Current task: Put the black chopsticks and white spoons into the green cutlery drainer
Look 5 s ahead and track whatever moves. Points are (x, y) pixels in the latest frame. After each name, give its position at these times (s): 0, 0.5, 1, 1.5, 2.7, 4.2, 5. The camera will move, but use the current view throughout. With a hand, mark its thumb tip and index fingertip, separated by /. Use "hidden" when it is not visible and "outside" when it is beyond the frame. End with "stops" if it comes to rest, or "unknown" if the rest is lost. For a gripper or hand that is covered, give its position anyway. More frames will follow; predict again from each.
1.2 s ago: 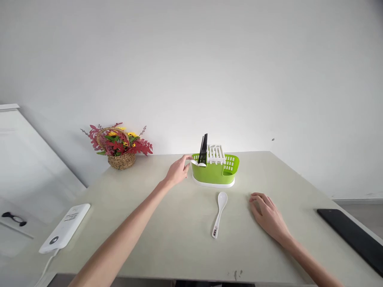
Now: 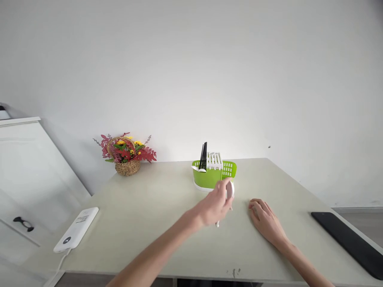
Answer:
white plastic spoon: (229, 194) (184, 150) (191, 163) (229, 161) stops
green cutlery drainer: (214, 174) (214, 174) (214, 174) (214, 174) (213, 178) hidden (245, 170)
left hand: (232, 202)/(234, 180) (184, 149)/(177, 143) (193, 163)/(188, 158) (182, 171)/(181, 169) (180, 227)/(183, 231) (183, 220)/(184, 227) (180, 228)/(183, 233)
right hand: (253, 210)/(250, 210) (252, 209)/(250, 210) (253, 210)/(251, 210) (254, 212)/(252, 212) (223, 188)/(226, 181) unknown

